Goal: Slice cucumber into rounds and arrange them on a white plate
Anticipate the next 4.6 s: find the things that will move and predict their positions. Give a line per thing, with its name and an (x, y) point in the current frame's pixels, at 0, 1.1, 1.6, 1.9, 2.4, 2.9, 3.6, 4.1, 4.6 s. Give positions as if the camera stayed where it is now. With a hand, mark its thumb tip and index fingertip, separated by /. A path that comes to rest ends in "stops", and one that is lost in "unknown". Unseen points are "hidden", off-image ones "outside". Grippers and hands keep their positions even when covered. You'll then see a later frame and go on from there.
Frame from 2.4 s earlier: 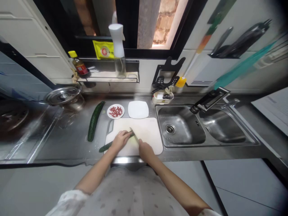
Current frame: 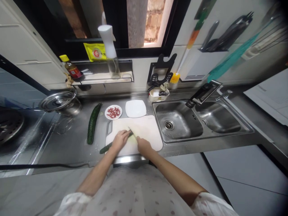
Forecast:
kitchen knife with black handle: (134, 134) (133, 133) (131, 131) (131, 131) (133, 130) (139, 135) (138, 137) (140, 135) (143, 128)
small cucumber end slice: hidden hidden hidden hidden hidden (135, 132) (104, 121) (102, 117) (100, 114)
left hand: (129, 135)/(131, 131) (129, 135)/(132, 131) (129, 135)/(131, 132) (129, 135)/(132, 132) (129, 135)/(131, 131) (126, 130)/(126, 126) (106, 120)/(104, 121) (101, 113)/(99, 112) (108, 120)/(107, 119)
right hand: (139, 142)/(137, 139) (139, 141)/(136, 138) (136, 137)/(133, 135) (136, 137)/(133, 135) (139, 136)/(137, 135) (144, 137)/(141, 132) (147, 141)/(141, 136) (148, 140)/(144, 135) (146, 134)/(144, 136)

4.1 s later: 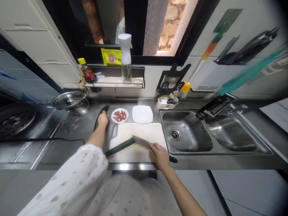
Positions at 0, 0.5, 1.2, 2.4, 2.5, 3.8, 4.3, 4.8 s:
kitchen knife with black handle: (145, 143) (148, 136) (139, 138) (136, 135) (136, 136) (136, 137) (136, 137) (137, 140)
left hand: (107, 115)/(106, 114) (113, 123)/(113, 122) (134, 141)/(136, 138) stops
right hand: (153, 150)/(149, 143) (151, 143)/(149, 145) (143, 144)/(143, 145) (140, 143)/(138, 141) (141, 144)/(138, 142) (141, 146)/(139, 143) (141, 146)/(138, 143) (143, 149)/(140, 146)

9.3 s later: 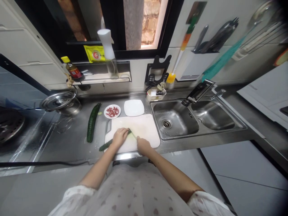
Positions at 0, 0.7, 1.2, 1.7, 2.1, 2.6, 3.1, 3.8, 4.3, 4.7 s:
kitchen knife with black handle: (134, 135) (138, 132) (136, 134) (139, 132) (140, 129) (142, 127) (141, 124) (133, 128) (131, 128) (130, 128)
cucumber with a cut end: (111, 143) (118, 138) (118, 138) (118, 138) (118, 138) (118, 138) (118, 138) (111, 143) stops
round cucumber slice: hidden (134, 130) (132, 131) (117, 124) (115, 121) stops
left hand: (128, 132)/(129, 130) (132, 128)/(131, 125) (131, 130)/(131, 129) (116, 124)/(115, 124) (113, 122)/(113, 121) (113, 121)/(115, 121) (117, 125)/(118, 125) (128, 131)/(129, 130) stops
right hand: (140, 143)/(137, 141) (144, 134)/(141, 130) (142, 135)/(139, 132) (147, 135)/(143, 131) (148, 134)/(145, 131) (148, 132)/(146, 131) (144, 131)/(144, 134) (137, 133)/(137, 133) stops

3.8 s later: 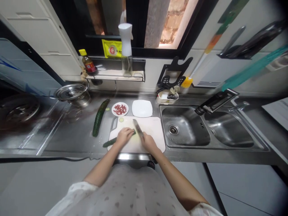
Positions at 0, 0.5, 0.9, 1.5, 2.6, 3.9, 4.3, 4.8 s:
kitchen knife with black handle: (139, 130) (137, 130) (136, 130) (134, 127) (136, 131) (134, 128) (136, 131) (135, 129)
right hand: (143, 136)/(142, 136) (142, 138)/(140, 136) (141, 138)/(140, 136) (138, 134)/(136, 132) (141, 140)/(138, 137) (138, 137)/(136, 134) (140, 141)/(138, 138) (138, 137)/(136, 134)

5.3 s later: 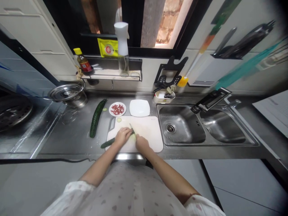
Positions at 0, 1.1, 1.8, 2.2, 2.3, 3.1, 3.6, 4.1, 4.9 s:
kitchen knife with black handle: (134, 131) (133, 131) (131, 126) (131, 127) (132, 129) (132, 129) (133, 130) (136, 136) (141, 137)
cucumber with a cut end: (113, 141) (113, 144) (111, 144) (111, 145) (111, 145) (113, 144) (112, 148) (112, 149) (113, 145)
left hand: (131, 132)/(133, 131) (131, 132)/(133, 131) (131, 132)/(133, 131) (131, 132)/(132, 131) (131, 132)/(132, 131) (131, 132)/(132, 131) (131, 132)/(132, 131) (131, 132)/(132, 131) (127, 128)/(128, 127)
right hand: (139, 140)/(136, 138) (138, 140)/(136, 137) (135, 133)/(133, 132) (135, 135)/(133, 132) (136, 137)/(134, 134) (136, 137)/(134, 134) (136, 138)/(135, 135) (141, 148)/(139, 143) (149, 144)/(147, 141)

